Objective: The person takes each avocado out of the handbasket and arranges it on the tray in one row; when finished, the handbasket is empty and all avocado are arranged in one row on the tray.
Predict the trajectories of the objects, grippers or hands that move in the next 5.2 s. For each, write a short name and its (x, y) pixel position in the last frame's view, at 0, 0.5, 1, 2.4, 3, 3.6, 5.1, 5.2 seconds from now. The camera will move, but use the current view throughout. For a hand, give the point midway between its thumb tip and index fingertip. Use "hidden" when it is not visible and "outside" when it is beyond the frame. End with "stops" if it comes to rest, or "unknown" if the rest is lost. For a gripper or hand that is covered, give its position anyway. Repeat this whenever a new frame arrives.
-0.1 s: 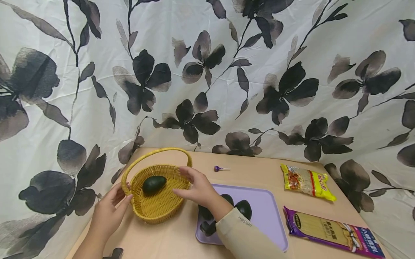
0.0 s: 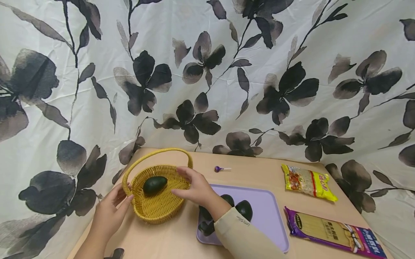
dark green avocado: (155, 185) (155, 185) (155, 185) (153, 182) (152, 182) (154, 177) (195, 173) (201, 174)
right hand: (171, 180) (160, 178) (153, 177) (149, 183) (150, 185) (150, 178) (191, 173) (196, 174)

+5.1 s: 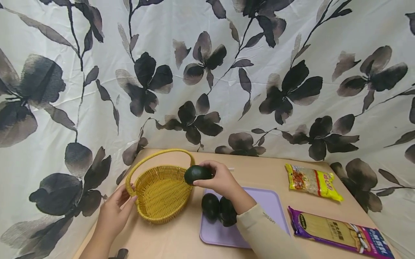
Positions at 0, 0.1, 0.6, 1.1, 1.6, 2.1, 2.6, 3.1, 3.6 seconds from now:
dark green avocado: (198, 175) (203, 176) (222, 178) (238, 183) (251, 190) (261, 198) (266, 204) (265, 209) (263, 210)
right hand: (194, 176) (199, 176) (218, 178) (233, 182) (246, 190) (257, 197) (261, 199) (261, 203) (260, 203)

